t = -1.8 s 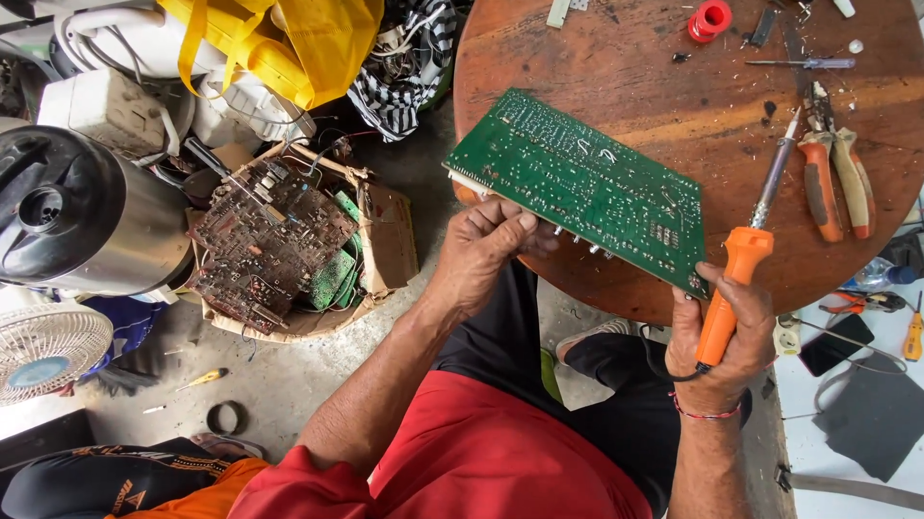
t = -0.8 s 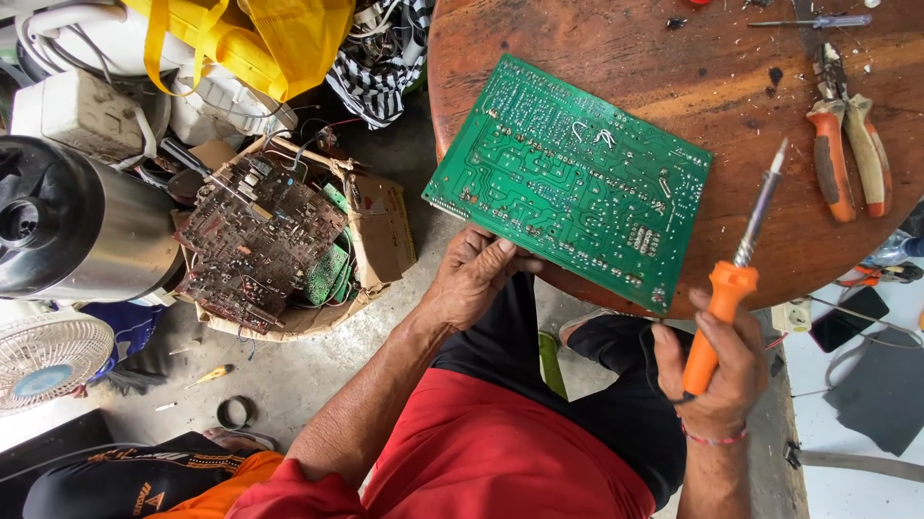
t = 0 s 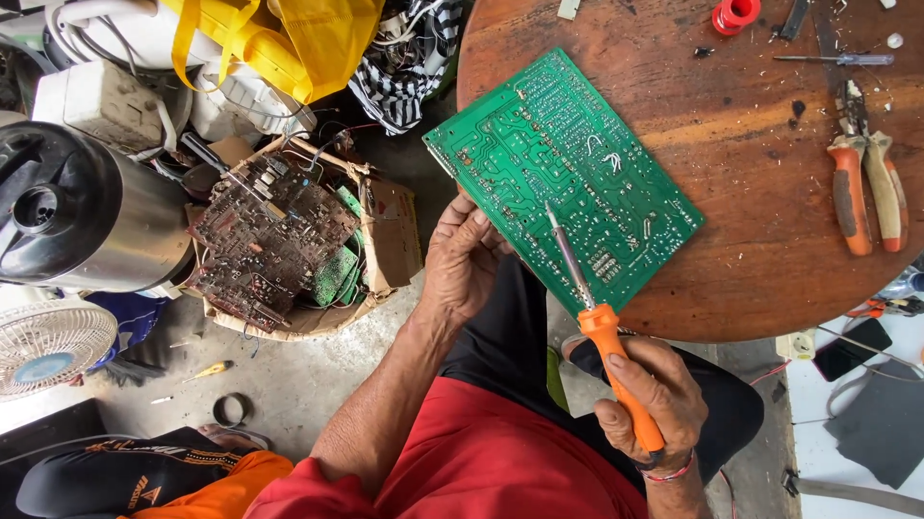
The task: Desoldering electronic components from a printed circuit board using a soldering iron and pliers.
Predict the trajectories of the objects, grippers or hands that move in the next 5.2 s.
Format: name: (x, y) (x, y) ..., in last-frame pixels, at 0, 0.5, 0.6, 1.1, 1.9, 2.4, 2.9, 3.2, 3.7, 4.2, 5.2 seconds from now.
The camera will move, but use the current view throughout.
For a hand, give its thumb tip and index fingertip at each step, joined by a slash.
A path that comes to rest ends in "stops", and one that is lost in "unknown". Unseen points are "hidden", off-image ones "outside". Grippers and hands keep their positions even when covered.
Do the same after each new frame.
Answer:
green circuit board: (563, 183) (573, 191) (577, 195) (622, 228) (638, 223) stops
orange-handled soldering iron: (599, 323) (616, 340) (618, 353) (634, 360) (617, 342) (614, 340) (612, 339) (610, 340) (610, 339) (608, 339) (619, 342)
left hand: (486, 214)/(487, 192) (504, 238)/(511, 210) (509, 245)/(516, 216) (539, 252)/(548, 225) (552, 235)/(563, 211) (553, 235)/(563, 211) stops
right hand: (604, 403)/(616, 359) (628, 399)/(653, 366) (632, 414)/(656, 376) (630, 404)/(664, 386) (617, 380)/(639, 361) (612, 376)/(635, 359) (608, 376)/(632, 358) (607, 376)/(630, 358) (606, 374)/(630, 358) (604, 374)/(629, 359) (618, 377)/(640, 362)

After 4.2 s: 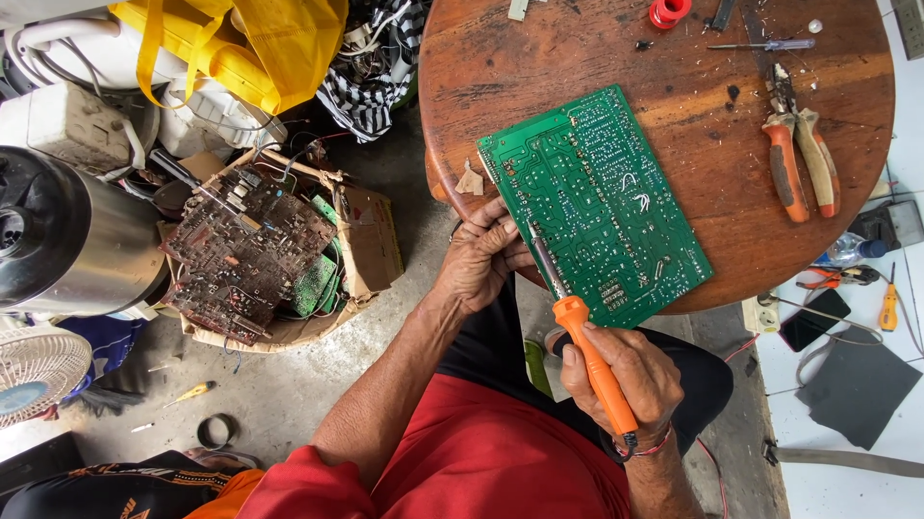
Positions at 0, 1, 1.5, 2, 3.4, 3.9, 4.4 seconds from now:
orange-handled soldering iron: (570, 313) (580, 314) (582, 312) (591, 307) (610, 302) (596, 309) (590, 311)
right hand: (569, 346)/(590, 329) (581, 347)/(600, 331) (590, 344)/(607, 327) (604, 338)/(615, 320) (635, 329)/(634, 308) (614, 337)/(620, 320) (605, 342)/(614, 325)

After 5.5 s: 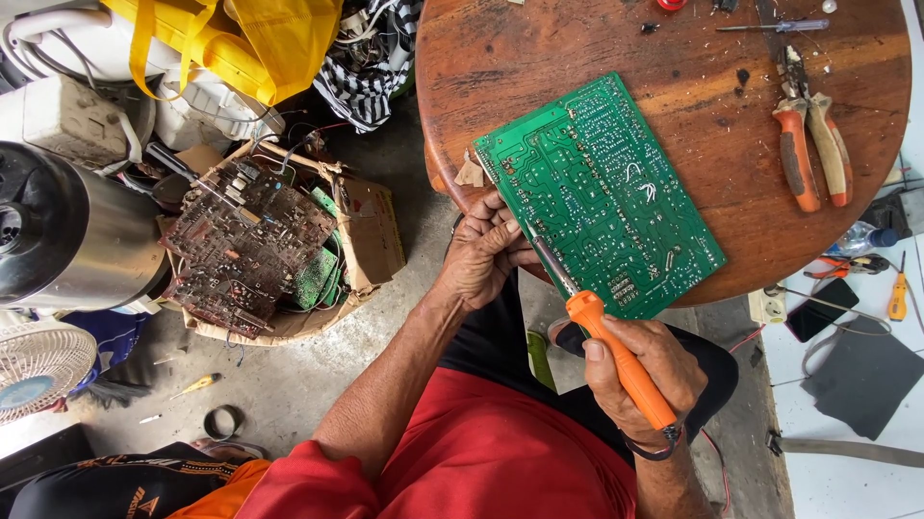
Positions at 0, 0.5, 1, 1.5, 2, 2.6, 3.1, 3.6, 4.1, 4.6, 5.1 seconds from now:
orange-handled soldering iron: (585, 308) (593, 307) (613, 302) (597, 309) (590, 310) stops
right hand: (595, 340)/(610, 324) (609, 337)/(618, 320) (638, 330)/(640, 309) (614, 337)/(623, 320) (602, 341)/(617, 323) (604, 346)/(619, 327) (602, 350)/(616, 331) (601, 346)/(615, 327) (614, 341)/(621, 323) (610, 343)/(623, 324) (602, 346)/(617, 325)

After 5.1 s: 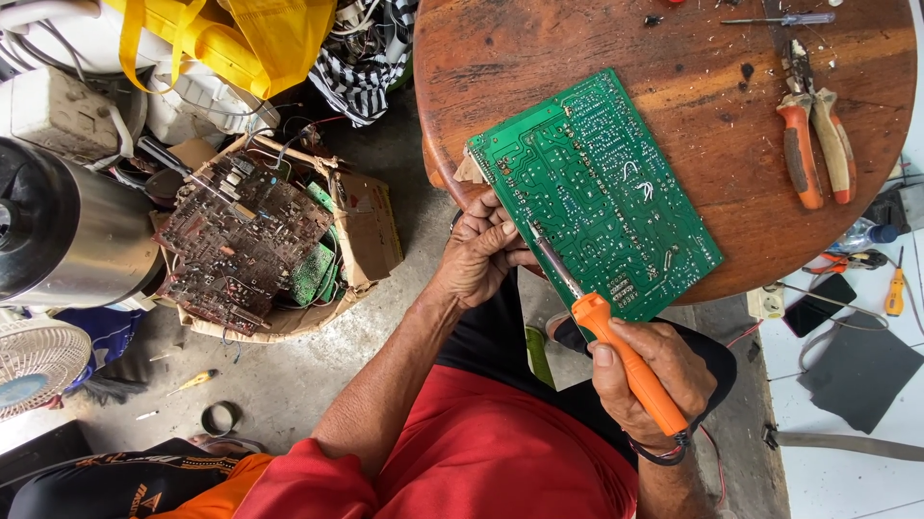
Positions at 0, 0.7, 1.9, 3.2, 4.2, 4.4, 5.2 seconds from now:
green circuit board: (595, 200) (596, 201) (592, 202) (604, 193) (606, 177) stops
orange-handled soldering iron: (592, 313) (584, 324) (577, 324) (638, 283) (649, 275) (651, 272) (608, 329)
left hand: (513, 226)/(516, 197) (514, 227)/(516, 199) (511, 229)/(511, 201) (530, 223)/(534, 213) (543, 217)/(539, 236) (540, 220)/(534, 225) (525, 226)/(535, 238)
right hand: (604, 346)/(618, 325) (583, 358)/(600, 341) (580, 359)/(595, 339) (593, 313)/(616, 300) (618, 299)/(628, 289) (618, 301)/(632, 289) (622, 367)/(634, 346)

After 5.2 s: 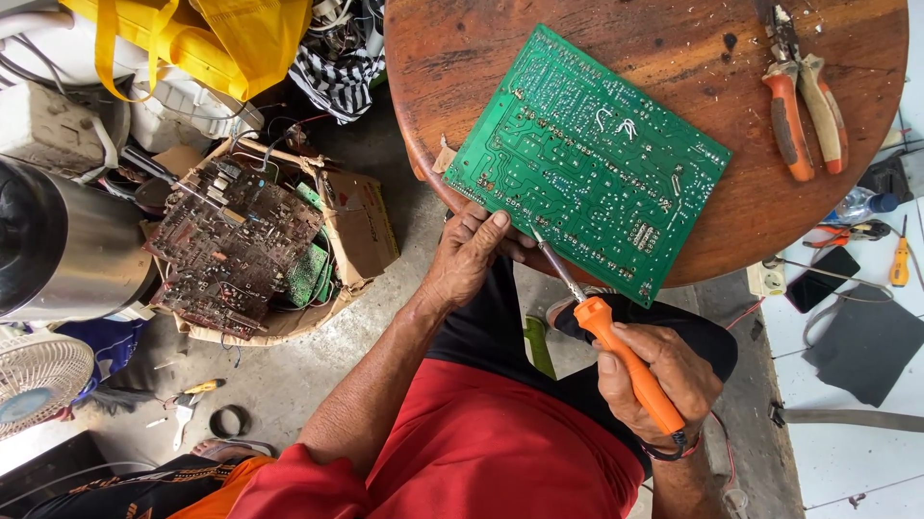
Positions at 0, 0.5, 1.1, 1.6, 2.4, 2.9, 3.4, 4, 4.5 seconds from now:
orange-handled soldering iron: (593, 316) (594, 318) (588, 316) (589, 316) (590, 315) (635, 280) (606, 313) stops
left hand: (506, 216)/(519, 227) (508, 220)/(519, 240) (508, 219)/(514, 240) (507, 219)/(521, 239) (507, 217)/(510, 236) (521, 224)/(519, 221) (522, 236)/(519, 228) stops
right hand: (608, 354)/(620, 331) (604, 355)/(617, 332) (601, 353)/(613, 330) (602, 352)/(613, 329) (601, 353)/(614, 331) (605, 335)/(625, 302) (628, 359)/(633, 324) stops

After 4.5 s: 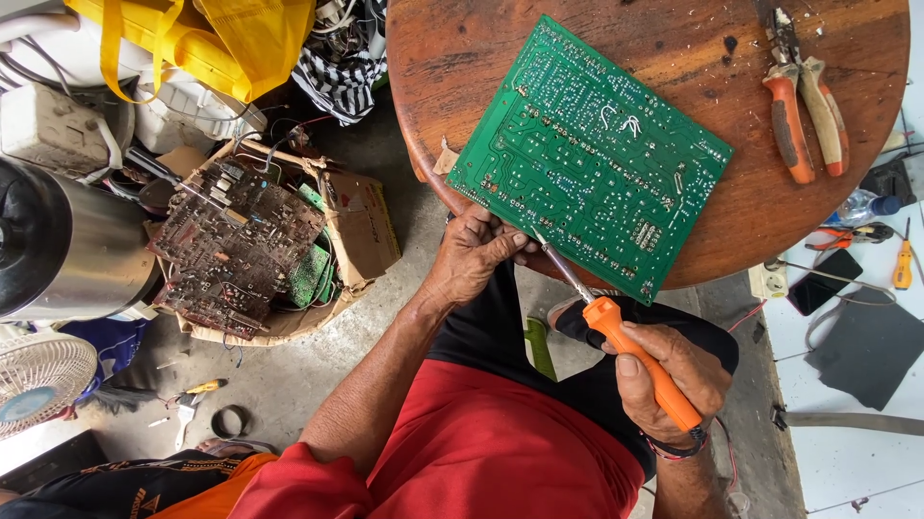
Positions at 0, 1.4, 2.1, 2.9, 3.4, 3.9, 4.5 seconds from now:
green circuit board: (589, 159) (586, 146) (582, 139) (576, 149) (576, 149) (573, 143) (584, 192)
orange-handled soldering iron: (602, 316) (599, 314) (628, 236) (691, 277) (718, 280) (724, 210) (784, 288)
small black electronic component: hidden hidden (518, 230) (572, 90) (602, 45) (629, 5) (629, 5)
left hand: (523, 237)/(519, 229) (519, 233)/(525, 218) (517, 238)/(510, 228) (587, 97)/(599, 82) outside (452, 188)/(436, 164) (441, 193)/(448, 193)
right hand: (626, 354)/(629, 329) (621, 352)/(624, 328) (591, 272)/(610, 256) (643, 308)/(672, 299) (672, 309)/(704, 301) (661, 250)/(688, 221) (688, 311)/(747, 303)

